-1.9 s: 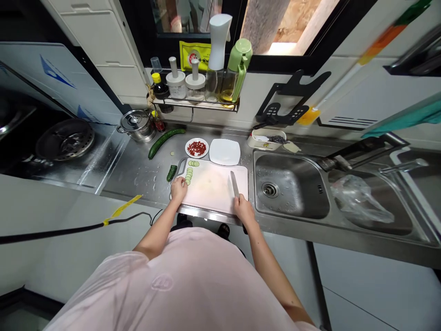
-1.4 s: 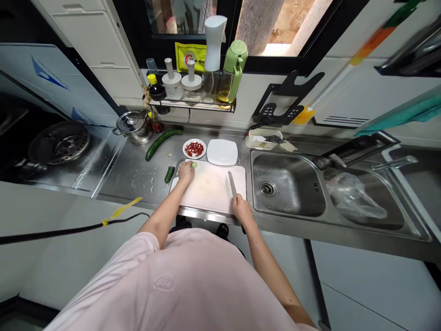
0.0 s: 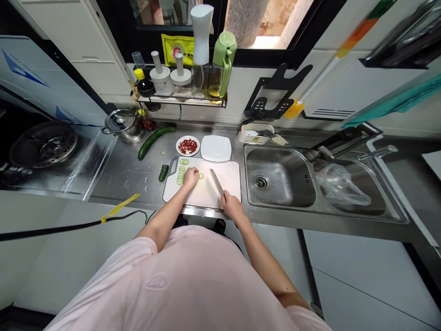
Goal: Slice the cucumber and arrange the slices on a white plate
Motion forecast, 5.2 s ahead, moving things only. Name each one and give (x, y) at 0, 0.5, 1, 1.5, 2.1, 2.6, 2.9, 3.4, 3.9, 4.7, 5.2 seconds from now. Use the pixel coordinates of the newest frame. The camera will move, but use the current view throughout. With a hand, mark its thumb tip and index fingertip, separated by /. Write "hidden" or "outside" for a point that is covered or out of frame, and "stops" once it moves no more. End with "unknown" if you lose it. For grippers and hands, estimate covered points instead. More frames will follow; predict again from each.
steel kitchen knife: (218, 185) (210, 189) stops
right hand: (223, 196)/(224, 196) (217, 199)/(217, 199) (216, 199)/(216, 200) (217, 200)/(217, 201) (216, 197)/(214, 197) (218, 199)/(217, 199) (217, 199)/(216, 199) (216, 196)/(214, 196) (216, 196)/(214, 196) (216, 196)/(214, 196) (218, 201)/(217, 201)

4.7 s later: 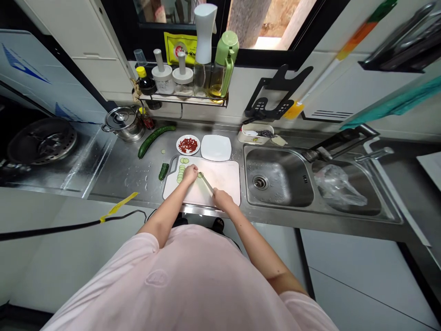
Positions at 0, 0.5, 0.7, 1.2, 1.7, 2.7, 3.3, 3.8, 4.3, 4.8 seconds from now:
steel kitchen knife: (209, 187) (210, 188) (210, 186) (208, 185) (208, 186) (220, 187) (224, 184) stops
cucumber slice: (200, 175) (200, 175) (201, 175) (200, 175) (200, 174) (201, 175) (201, 175) (201, 176) (201, 187) (180, 184)
left hand: (196, 172)/(198, 171) (196, 172)/(197, 171) (196, 172)/(198, 170) (197, 172)/(198, 171) (196, 172)/(198, 170) (200, 177)/(200, 172) (200, 176)/(199, 173) (201, 175)/(200, 174) (198, 186)/(200, 184) (179, 183)/(179, 182)
right hand: (216, 195)/(214, 195) (218, 200)/(217, 200) (216, 196)/(214, 196) (216, 195)/(214, 195) (216, 196)/(214, 196) (224, 199)/(225, 200) (227, 194)/(228, 197) stops

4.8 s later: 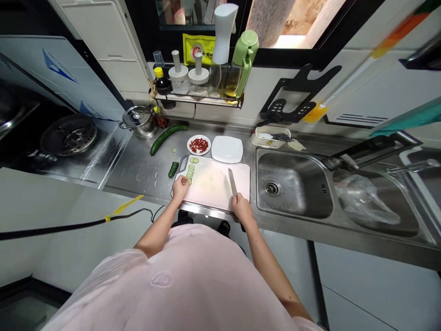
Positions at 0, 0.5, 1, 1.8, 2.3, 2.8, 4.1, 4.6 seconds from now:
steel kitchen knife: (233, 185) (233, 185) (233, 184) (233, 185) (233, 185) (233, 185) (220, 190) (220, 191)
cucumber slice: (195, 161) (195, 161) (195, 161) (196, 160) (203, 165) (211, 175) stops
left hand: (187, 182)/(187, 180) (185, 183)/(186, 181) (185, 182)/(187, 180) (195, 163)/(194, 159) (200, 166)/(201, 163) (208, 175)/(209, 173) stops
right hand: (235, 197)/(236, 199) (235, 197)/(235, 199) (235, 197)/(236, 199) (236, 196)/(236, 199) (235, 196)/(235, 199) (235, 197)/(235, 199) (225, 200)/(226, 201) (226, 202)/(226, 203)

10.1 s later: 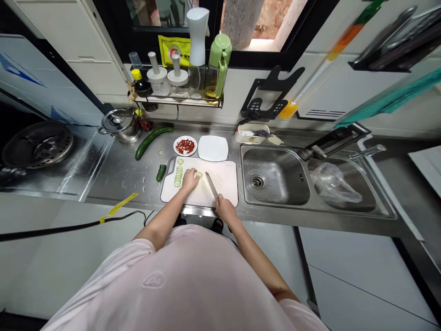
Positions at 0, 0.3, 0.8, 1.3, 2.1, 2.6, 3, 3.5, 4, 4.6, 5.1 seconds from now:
steel kitchen knife: (213, 188) (221, 181) (223, 181) (223, 181) (223, 181) (222, 180) (222, 180) (222, 180) (222, 180) (217, 182) (207, 187)
cucumber slice: (199, 175) (199, 175) (200, 175) (197, 186) (177, 186) stops
cucumber slice: (181, 161) (181, 161) (181, 161) (181, 161) (181, 161) (181, 161) (180, 162) (180, 161) (196, 170) (199, 175) (198, 175)
left hand: (197, 176)/(197, 172) (198, 176)/(197, 172) (199, 175)/(199, 173) (194, 186)/(195, 184) (174, 187)/(175, 184) (175, 181)/(176, 178) (180, 165)/(179, 159) (180, 163)/(180, 159) (194, 170)/(193, 167) stops
right hand: (217, 199)/(218, 200) (223, 193)/(224, 193) (226, 192)/(228, 189) (225, 192)/(226, 192) (225, 192)/(225, 193) (224, 192)/(225, 193) (224, 192)/(225, 193) (224, 192)/(225, 192) (224, 192)/(225, 193) (221, 193)/(222, 191) (213, 196)/(213, 197)

